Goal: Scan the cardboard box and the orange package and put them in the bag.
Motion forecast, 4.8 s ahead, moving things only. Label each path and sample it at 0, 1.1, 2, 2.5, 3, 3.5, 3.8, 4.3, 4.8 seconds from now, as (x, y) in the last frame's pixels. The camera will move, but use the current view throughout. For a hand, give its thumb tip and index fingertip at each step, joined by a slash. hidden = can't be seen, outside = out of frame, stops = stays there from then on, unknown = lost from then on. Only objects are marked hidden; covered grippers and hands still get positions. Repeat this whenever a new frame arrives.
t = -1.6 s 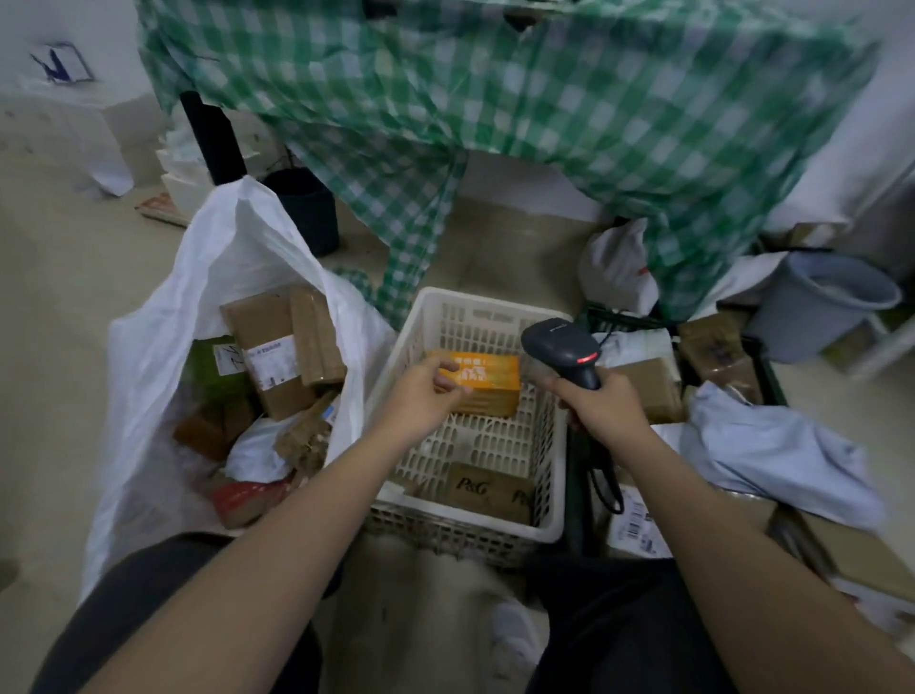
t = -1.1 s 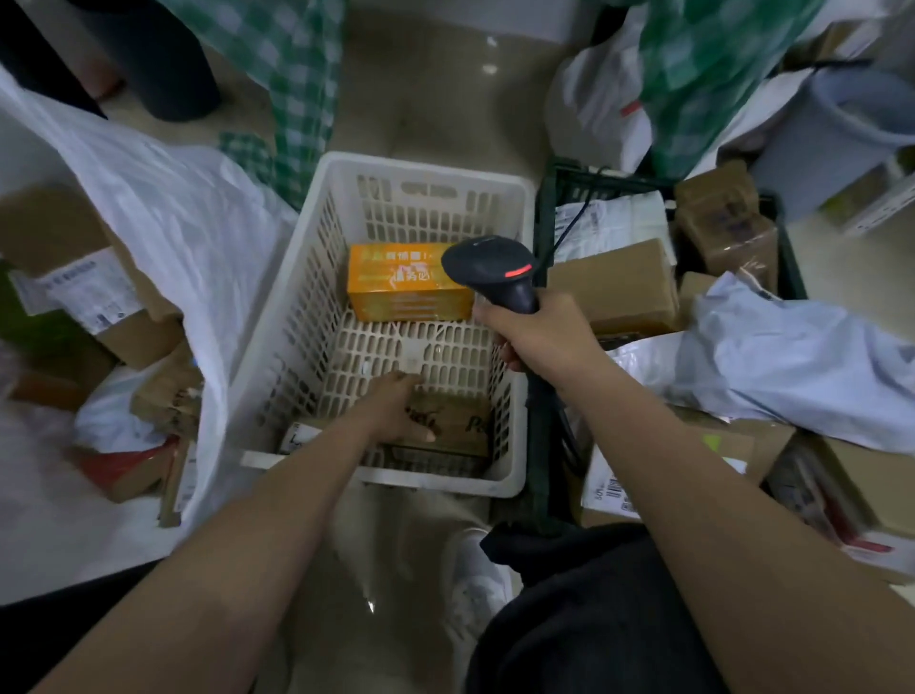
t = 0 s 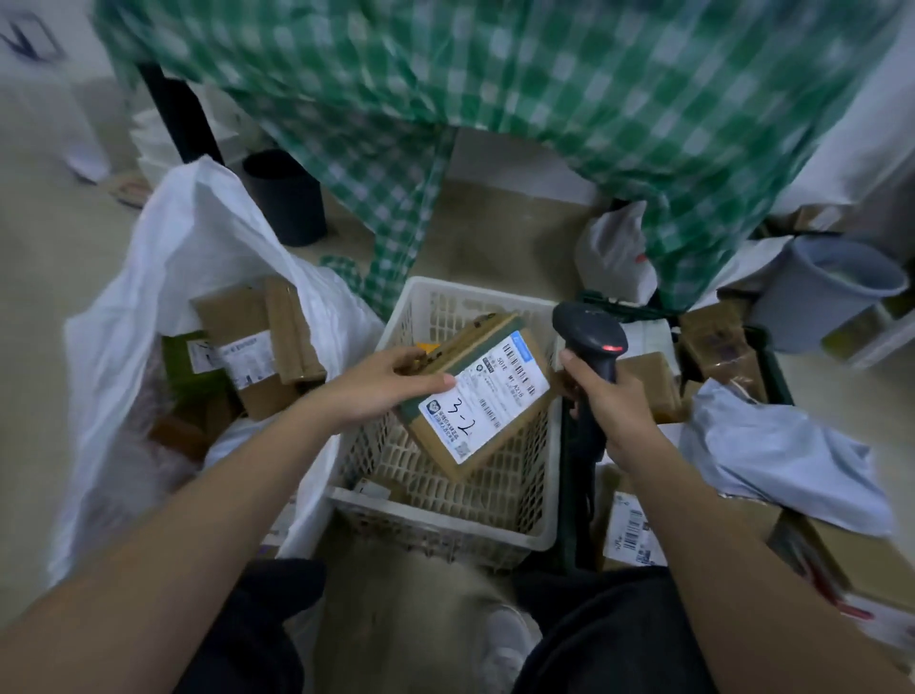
black handheld barcode scanner: (590, 335) (509, 307) (486, 361) (466, 304) (352, 302) (372, 300) (362, 303) (376, 308) (503, 309)
orange printed package: (426, 349) (426, 349) (426, 349) (426, 349) (426, 349) (426, 349) (426, 349) (426, 349) (450, 361)
P&G cardboard box marked 3-2: (478, 395) (426, 376) (409, 359) (320, 349) (216, 374) (262, 361) (266, 349) (249, 355) (255, 364)
left hand: (455, 376)/(443, 351) (391, 371)/(365, 349) (388, 361)/(359, 339) (286, 352)/(250, 314) (197, 358)/(146, 326) (248, 377)/(225, 314) (261, 390)/(249, 319) (246, 361)/(251, 338) (420, 349)/(413, 331)
right hand: (563, 353)/(567, 369) (477, 344)/(490, 341) (475, 400)/(487, 407) (441, 343)/(452, 359) (342, 343)/(360, 356) (353, 331)/(368, 347) (348, 332)/(361, 345) (361, 338)/(379, 353) (483, 338)/(490, 351)

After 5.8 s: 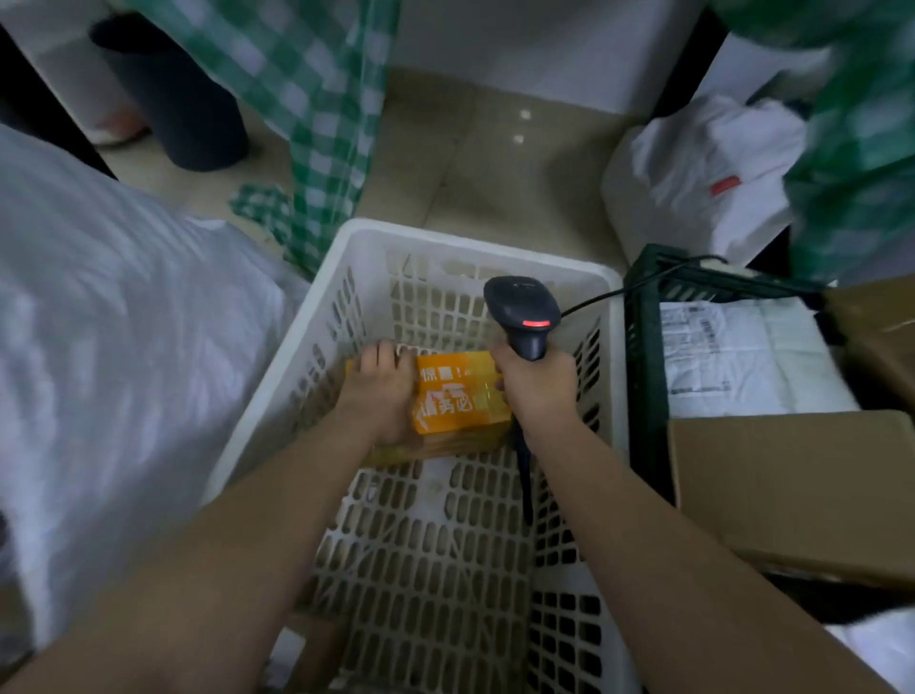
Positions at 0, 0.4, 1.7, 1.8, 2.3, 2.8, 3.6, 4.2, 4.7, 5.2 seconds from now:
black handheld barcode scanner: (523, 309) (740, 247) (591, 665) (554, 674) outside outside outside outside outside outside
orange printed package: (436, 405) (431, 437) (345, 685) (339, 676) (342, 666) (361, 685) (339, 656) (325, 685) (333, 683) (348, 596)
left hand: (424, 440)/(409, 351) (360, 603)/(318, 359) outside outside outside outside outside outside outside outside
right hand: (493, 348)/(497, 363) (624, 377)/(664, 420) outside outside outside outside outside outside outside outside

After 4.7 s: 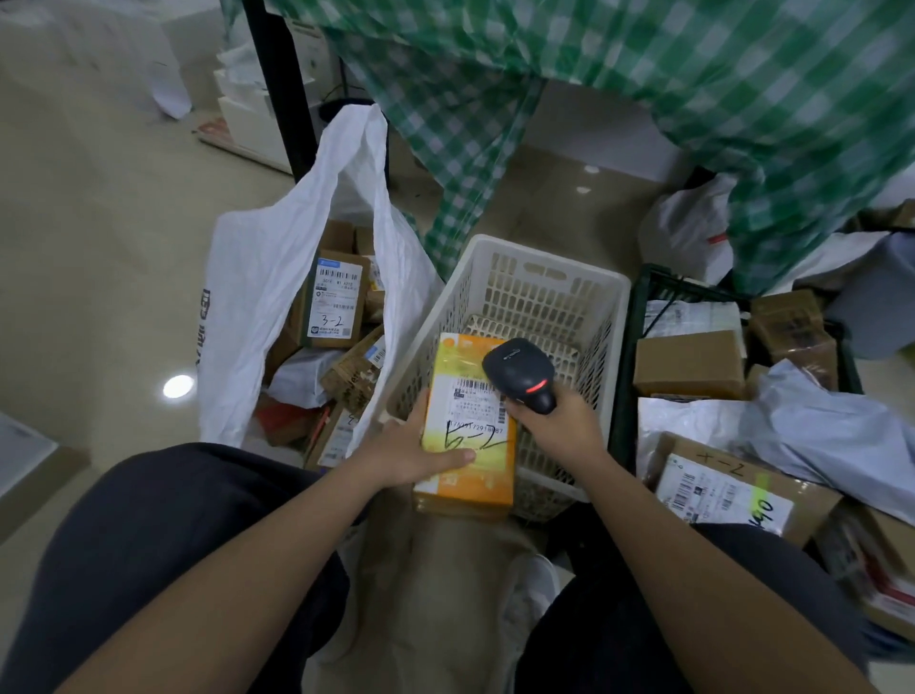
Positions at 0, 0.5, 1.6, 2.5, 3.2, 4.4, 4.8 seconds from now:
black handheld barcode scanner: (520, 372) (555, 314) (552, 300) (552, 275) (420, 222) (487, 203) (475, 198)
orange printed package: (469, 422) (488, 372) (442, 293) (415, 287) (287, 278) (386, 265) (285, 299)
large white woven sack: (315, 301) (315, 301) (315, 301) (315, 301) (295, 319) (346, 297) (345, 306)
left hand: (482, 457)/(439, 381) (447, 352)/(419, 345) (434, 290)/(401, 272) (414, 279)/(378, 260) (282, 258)/(233, 239) (371, 253)/(375, 256) (344, 265)/(324, 248)
right hand: (506, 399)/(519, 396) (524, 347)/(538, 339) (536, 334)/(541, 343) (531, 313)/(535, 320) (392, 245)/(410, 255) (455, 234)/(469, 228) (444, 227)/(458, 219)

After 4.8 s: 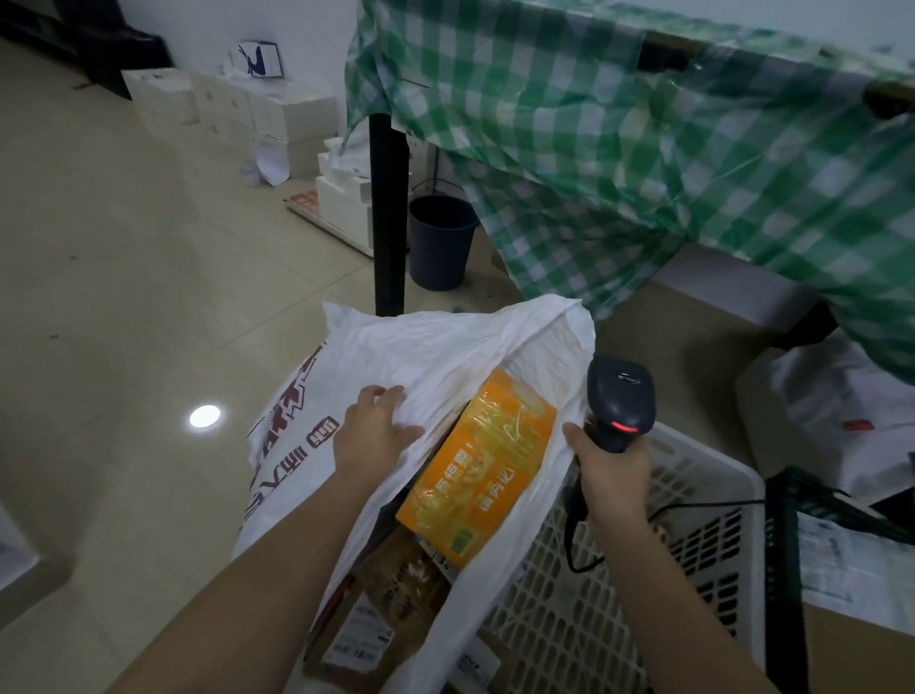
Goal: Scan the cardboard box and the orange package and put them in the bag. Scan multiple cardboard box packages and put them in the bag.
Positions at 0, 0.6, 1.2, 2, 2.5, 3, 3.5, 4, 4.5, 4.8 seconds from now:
black handheld barcode scanner: (620, 399) (618, 404) (586, 291) (625, 433) (888, 679) (771, 656) (680, 580) (634, 545) (644, 540) (651, 544)
small cardboard box with white labels: (480, 662) (480, 662) (480, 662) (480, 662) (480, 662) (480, 662) (480, 662) (508, 674) (527, 648) (539, 644)
large white woven sack: (415, 472) (419, 483) (391, 396) (388, 482) (366, 456) (323, 445) stops
left hand: (424, 425)/(403, 394) (370, 399)/(372, 404) (231, 189)/(237, 192) (239, 388)/(238, 353) (591, 495)/(592, 433) (578, 673)/(598, 604) (500, 633)/(523, 577) (526, 661)/(519, 629) (547, 625)/(534, 598) (560, 671)/(542, 588)
right hand: (569, 422)/(594, 422) (559, 430)/(584, 423) (538, 337)/(561, 323) (586, 494)/(604, 489) outside outside (665, 626)/(681, 620) (622, 577)/(636, 575) (631, 569)/(638, 573) (635, 569)/(647, 577)

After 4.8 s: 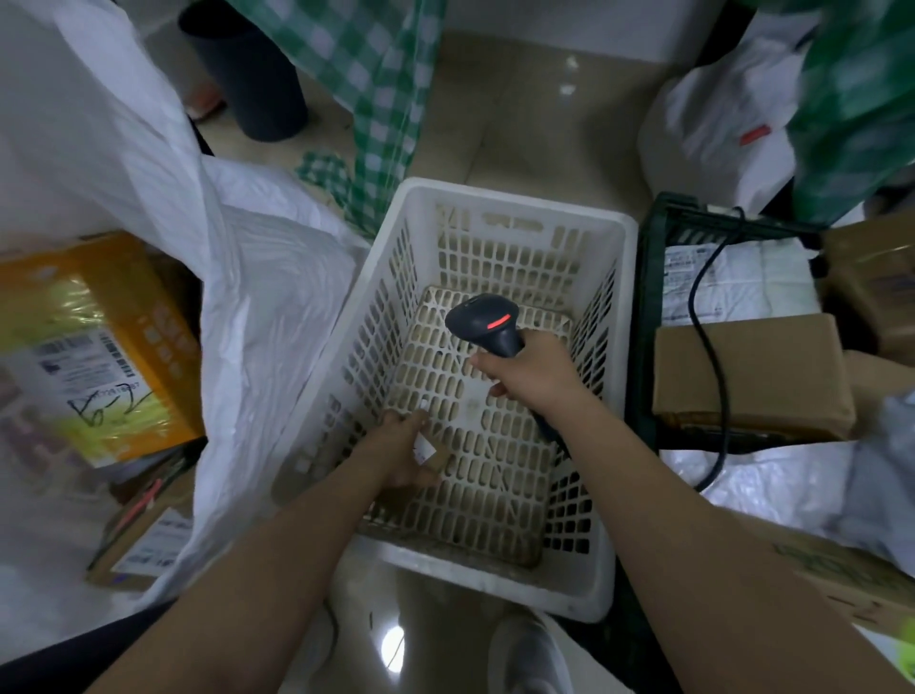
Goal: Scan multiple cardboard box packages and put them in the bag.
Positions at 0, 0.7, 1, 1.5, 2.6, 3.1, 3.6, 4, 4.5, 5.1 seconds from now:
black handheld barcode scanner: (485, 323) (722, 93) (536, 112) (548, 109) (449, 242) (419, 322) (431, 230) (289, 167) (296, 94) (326, 245)
small cardboard box with white labels: (419, 461) (313, 294) (301, 205) (326, 246) (237, 203) (249, 195) (175, 210) (47, 377) (219, 323) (226, 384)
large white woven sack: (150, 322) (150, 322) (150, 322) (150, 322) (150, 322) (150, 322) (150, 322) (160, 378) (73, 397) outside
left hand: (442, 476)/(422, 410) (439, 466)/(252, 128) (387, 392)/(100, 33) (242, 243)/(186, 154) (119, 239)/(132, 234) (149, 242)/(127, 222) (3, 243)/outside outside (121, 338)/(124, 320) (37, 374)/(102, 337)
right hand: (472, 356)/(485, 360) (607, 175)/(630, 197) (372, 199)/(456, 176) (436, 188)/(470, 184) (412, 318)/(434, 328) (405, 412)/(438, 431) (384, 314)/(413, 338) (190, 246)/(279, 222) (279, 215)/(292, 188) (283, 375)/(365, 325)

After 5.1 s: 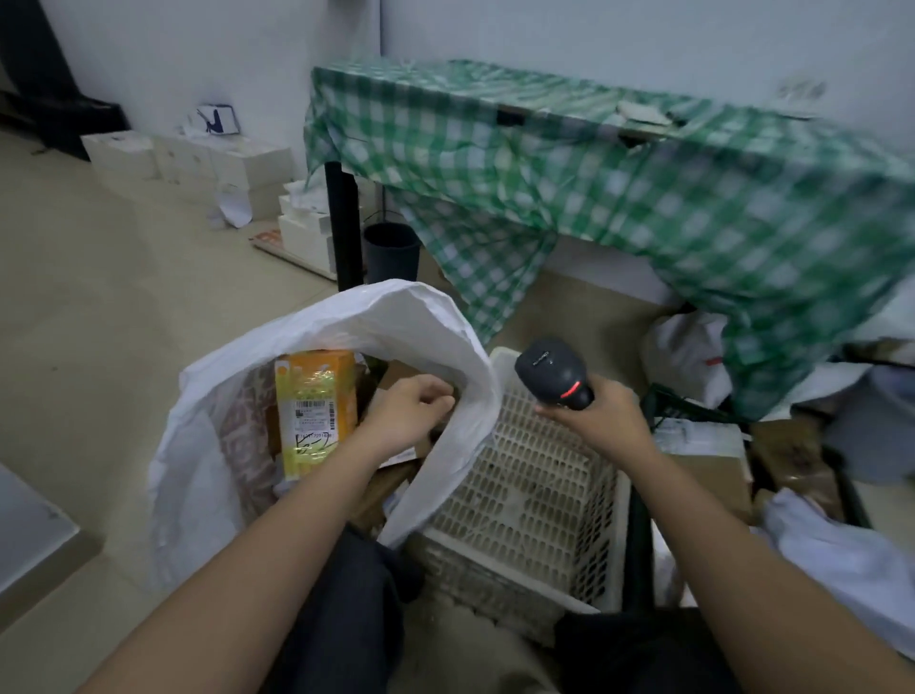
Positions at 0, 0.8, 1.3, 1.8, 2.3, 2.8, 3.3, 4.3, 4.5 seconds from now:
black handheld barcode scanner: (555, 373) (774, 481) (783, 496) (740, 384) (673, 372) (669, 398) (651, 418) (664, 449) (669, 448)
cardboard box marked 2490: hidden (782, 637) (784, 643) (669, 444) (607, 389) (596, 469) (618, 468) (610, 411) (614, 409)
left hand: (451, 394)/(455, 388) (739, 580)/(718, 545) (760, 644)/(741, 585) (610, 427)/(574, 403) (554, 381)/(542, 373) (588, 458)/(573, 390) (609, 428)/(591, 385) (573, 406)/(551, 376) (573, 403)/(550, 375)
right hand: (533, 407)/(556, 399) (772, 515)/(798, 512) (776, 528)/(804, 535) (707, 407)/(724, 408) (630, 393)/(640, 387) (638, 429)/(645, 410) (624, 463)/(621, 439) (646, 476)/(661, 496) (652, 476)/(670, 500)

